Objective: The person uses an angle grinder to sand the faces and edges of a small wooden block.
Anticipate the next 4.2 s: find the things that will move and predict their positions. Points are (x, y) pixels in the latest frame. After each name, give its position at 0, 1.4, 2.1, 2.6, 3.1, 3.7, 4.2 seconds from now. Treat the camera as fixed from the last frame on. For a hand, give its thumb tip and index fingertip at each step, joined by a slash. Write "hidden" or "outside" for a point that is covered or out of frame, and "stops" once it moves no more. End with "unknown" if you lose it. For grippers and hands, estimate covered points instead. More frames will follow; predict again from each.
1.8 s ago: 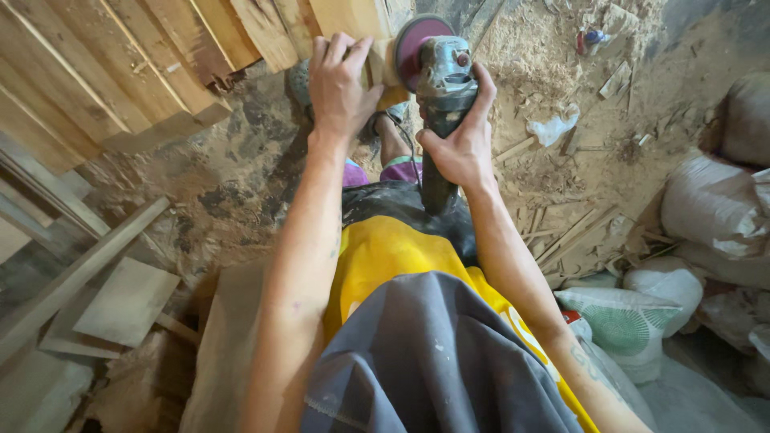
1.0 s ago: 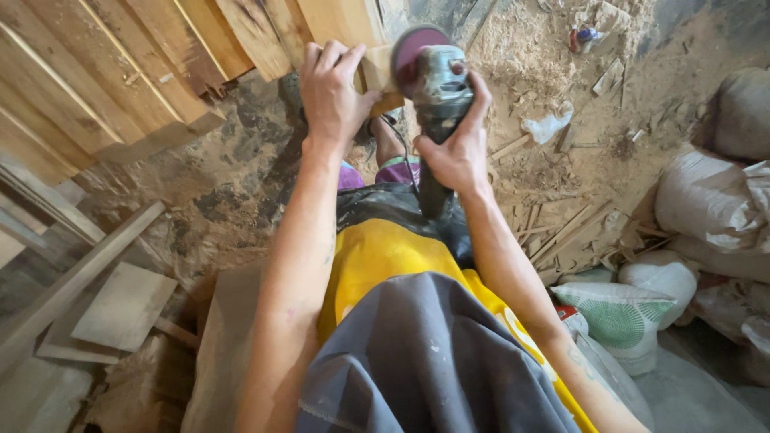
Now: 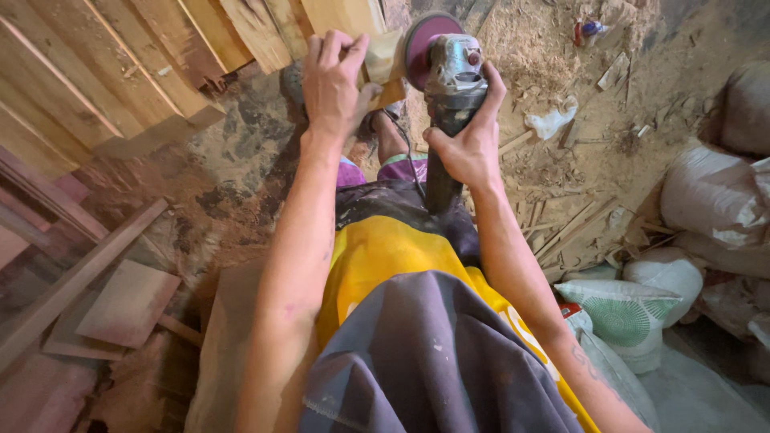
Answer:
angle grinder with sanding disc: (450, 99) (473, 98) (441, 103) (449, 99) (457, 98) (444, 105) (437, 108)
small faceted wooden block: (383, 58) (374, 72) (379, 65) (378, 61) (380, 62) (381, 65) (374, 67)
left hand: (379, 88)/(364, 36) (395, 106)/(355, 83) (372, 83)/(361, 41) (373, 84)/(362, 41) (383, 85)/(357, 50) (373, 89)/(358, 41) (376, 87)/(359, 46)
right hand: (433, 129)/(491, 61) (454, 122)/(517, 61) (426, 132)/(479, 62) (434, 129)/(488, 58) (440, 122)/(500, 56) (430, 134)/(486, 66) (425, 133)/(477, 67)

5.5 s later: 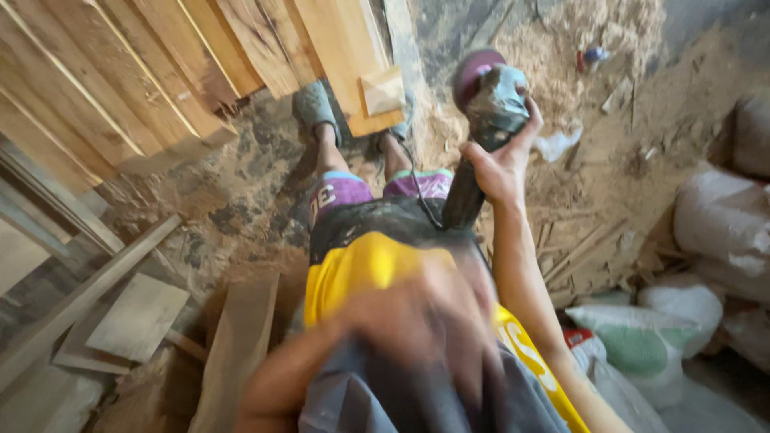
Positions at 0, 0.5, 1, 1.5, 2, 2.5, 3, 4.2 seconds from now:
angle grinder with sanding disc: (487, 130) (496, 131) (489, 134) (489, 161) (463, 128) (464, 121) (462, 112) (464, 132)
small faceted wooden block: (383, 91) (383, 91) (383, 91) (386, 36) (388, 43) (398, 58) (395, 64) (400, 65)
left hand: (460, 316)/(468, 306) outside unknown
right hand: (468, 143)/(530, 93) (478, 145)/(541, 99) (479, 145)/(505, 120) (487, 167)/(488, 136) (469, 135)/(459, 111) (463, 122)/(450, 98) (462, 112)/(452, 92) (465, 134)/(456, 114)

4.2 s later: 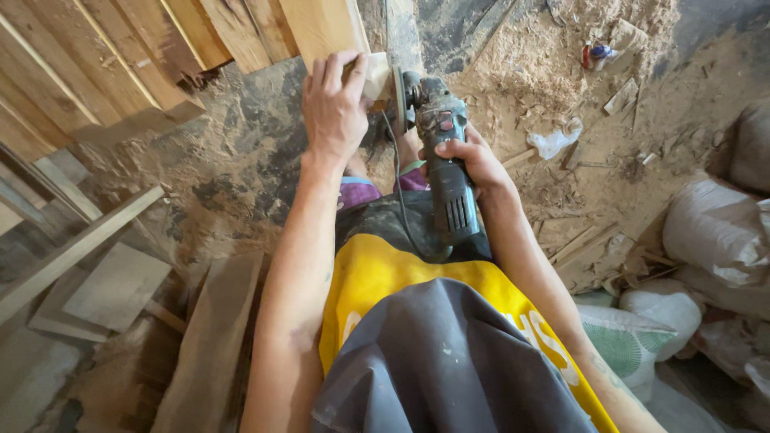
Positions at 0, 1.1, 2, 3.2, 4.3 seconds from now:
left hand: (361, 93)/(363, 55) (366, 100)/(365, 65) (373, 105)/(360, 61) (368, 97)/(362, 57) (365, 95)/(358, 67)
right hand: (443, 150)/(436, 127) (439, 138)/(437, 115) (445, 148)/(444, 124) (445, 132)/(442, 108) (447, 140)/(443, 116)

